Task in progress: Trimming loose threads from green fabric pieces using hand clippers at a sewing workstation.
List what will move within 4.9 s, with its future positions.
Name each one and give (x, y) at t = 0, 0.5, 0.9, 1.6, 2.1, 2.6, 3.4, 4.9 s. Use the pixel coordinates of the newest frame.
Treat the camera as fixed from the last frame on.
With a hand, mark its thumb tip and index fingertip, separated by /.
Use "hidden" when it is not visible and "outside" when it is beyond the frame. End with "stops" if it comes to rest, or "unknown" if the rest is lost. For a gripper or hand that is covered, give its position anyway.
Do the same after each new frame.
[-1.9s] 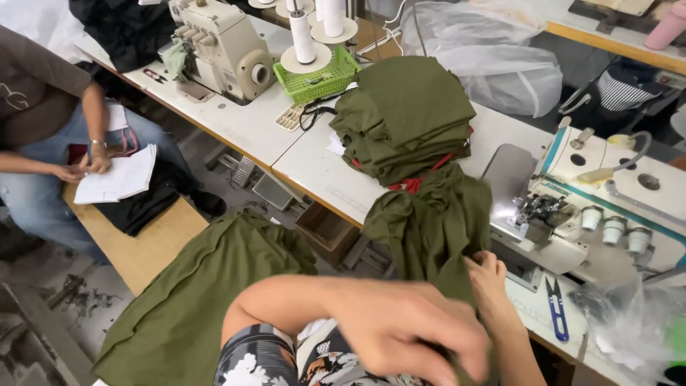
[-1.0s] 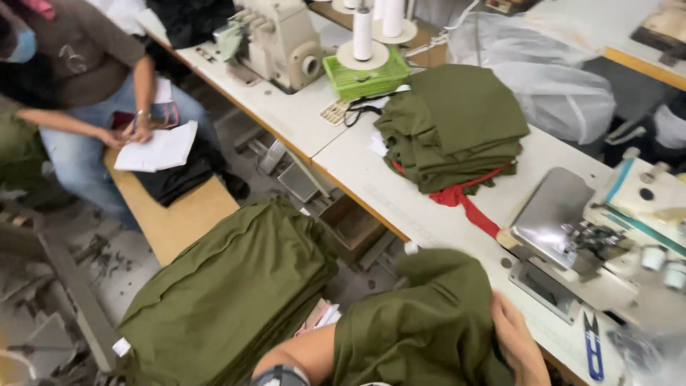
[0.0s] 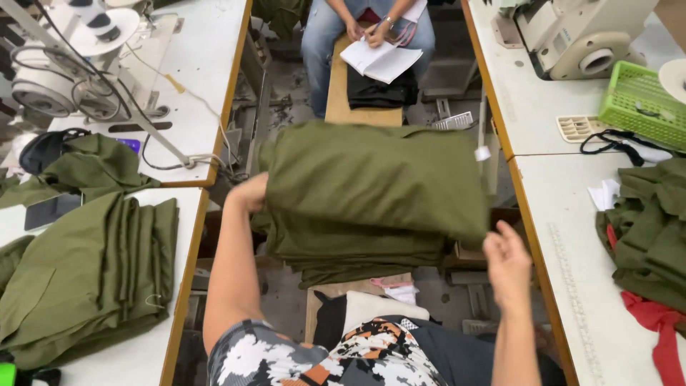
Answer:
olive green shirt with white tag: (373, 180) (385, 201) stops
olive green shirt with white tag: (659, 214) (659, 214) outside outside outside (600, 376) outside outside
left hand: (296, 182)/(301, 183) (451, 181)/(450, 167) outside outside outside (566, 294)/(526, 286) outside (491, 319)/(520, 315)
right hand: (487, 241)/(500, 222) outside outside outside outside outside outside outside

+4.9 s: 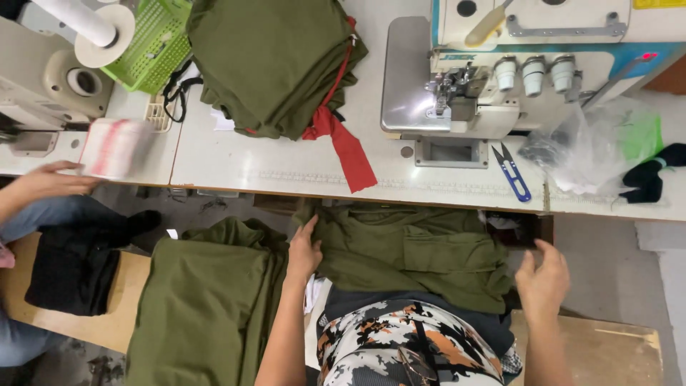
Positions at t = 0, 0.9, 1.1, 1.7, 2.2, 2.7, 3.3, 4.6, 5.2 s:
olive green shirt with white tag: (386, 257) (437, 255) (446, 255) (446, 255) (446, 255) (446, 255) (446, 255) (406, 246) (316, 224)
small green fabric cuff strips: (442, 252) (520, 256) (594, 315) (558, 354) (549, 363) (546, 354) (552, 357) hidden hidden
left hand: (316, 241)/(316, 215) (397, 240)/(401, 224) (399, 236)/(404, 216) (403, 234)/(405, 218) (405, 233)/(403, 219) (405, 231)/(403, 218) (408, 231)/(405, 217) (354, 255)/(372, 242) (137, 105)/(135, 66)
right hand: (530, 255)/(538, 241) (530, 288)/(544, 271) (592, 321)/(597, 330) (572, 374)/(572, 368) (518, 349)/(516, 343) (575, 360)/(588, 366) (557, 354)/(554, 351) (419, 282)/(425, 281) (463, 187)/(465, 170)

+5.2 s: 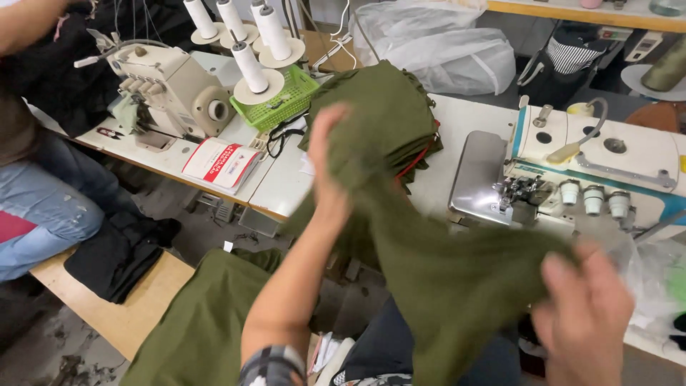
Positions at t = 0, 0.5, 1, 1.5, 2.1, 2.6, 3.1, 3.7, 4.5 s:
olive green shirt with white tag: (429, 252) (388, 140) (395, 158) (410, 163) (412, 167) (422, 168) (417, 178) (420, 167) (418, 187)
left hand: (345, 136)/(351, 114) (404, 200)/(408, 197) (361, 201)/(353, 188) (397, 232)/(397, 225) (418, 238)/(412, 238) (415, 211)/(414, 213) (414, 229)/(407, 241) (447, 244)/(447, 241) (483, 291)/(487, 286)
right hand: (551, 259)/(551, 247) (428, 293)/(428, 266) (403, 251)/(405, 230) (456, 247)/(451, 245) (436, 235)/(432, 234) (475, 224)/(467, 223) (449, 242)/(448, 247) (518, 304)/(514, 300) outside

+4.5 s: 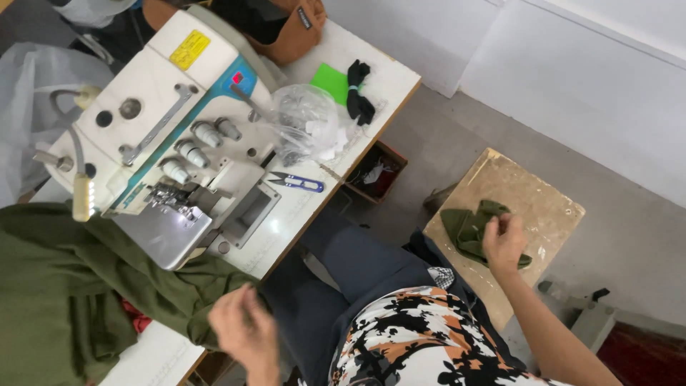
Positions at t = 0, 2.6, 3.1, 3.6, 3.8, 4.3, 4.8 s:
small green fabric cuff strips: (477, 228) hidden hidden hidden outside outside outside

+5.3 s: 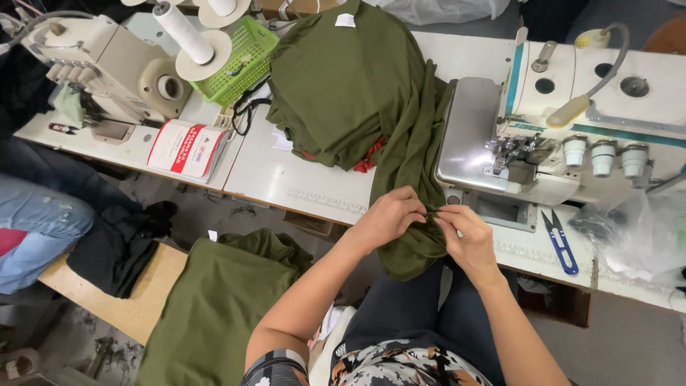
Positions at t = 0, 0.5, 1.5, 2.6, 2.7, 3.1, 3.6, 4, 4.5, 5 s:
olive green shirt with white tag: (407, 155) (416, 149) (413, 140) (414, 135) (413, 136) (412, 137) (411, 139) (409, 146) (405, 150) (411, 149)
small green fabric cuff strips: (429, 220) (468, 197) (481, 179) (491, 168) (491, 168) (491, 173) (482, 186) (472, 198) (443, 215) (476, 188)
left hand: (423, 214)/(421, 217) (468, 191)/(474, 183) (469, 166)/(482, 176) (479, 150)/(493, 163) (478, 150)/(492, 163) (475, 155)/(488, 167) (473, 175)/(479, 185) (463, 199)/(466, 207) (430, 209)/(434, 212) (479, 169)/(482, 167)
right hand: (436, 217)/(437, 216) (487, 191)/(486, 192) (494, 175)/(492, 178) (511, 165)/(510, 169) (511, 165)/(511, 169) (504, 168)/(506, 173) (492, 185)/(497, 189) (482, 205)/(485, 211) (457, 214)/(455, 212) (486, 199)/(488, 202)

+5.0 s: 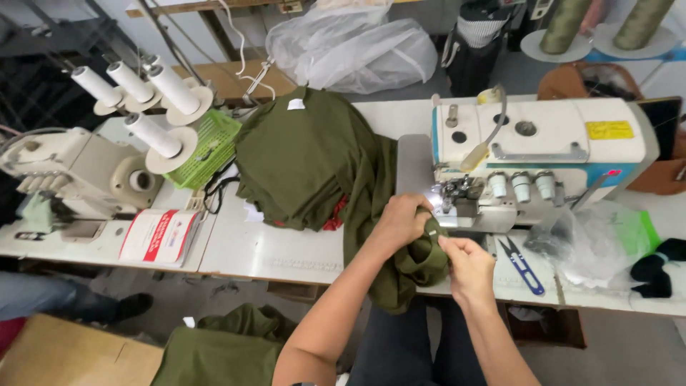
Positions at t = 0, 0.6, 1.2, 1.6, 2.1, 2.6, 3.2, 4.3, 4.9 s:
olive green shirt with white tag: (370, 204) (377, 206) (375, 204) (376, 202) (377, 198) (360, 201) (367, 212) (374, 215) (389, 226)
small green fabric cuff strips: (431, 231) (442, 220) (442, 220) (441, 219) (427, 215) (434, 226) (413, 214) (441, 235) (430, 205)
left hand: (429, 214)/(431, 211) (439, 188)/(431, 175) (437, 212)/(443, 212) (436, 213)/(444, 212) (390, 222)/(397, 216) (428, 241)/(432, 239) (368, 220)/(367, 213) (438, 259)/(434, 251) (412, 195)/(416, 186)
right hand: (443, 240)/(445, 241) (449, 212)/(457, 215) (450, 225)/(455, 222) (450, 221)/(455, 220) (446, 250)/(432, 238) (444, 254)/(443, 246) (446, 243)/(440, 230) (463, 263)/(458, 258) (448, 212)/(448, 199)

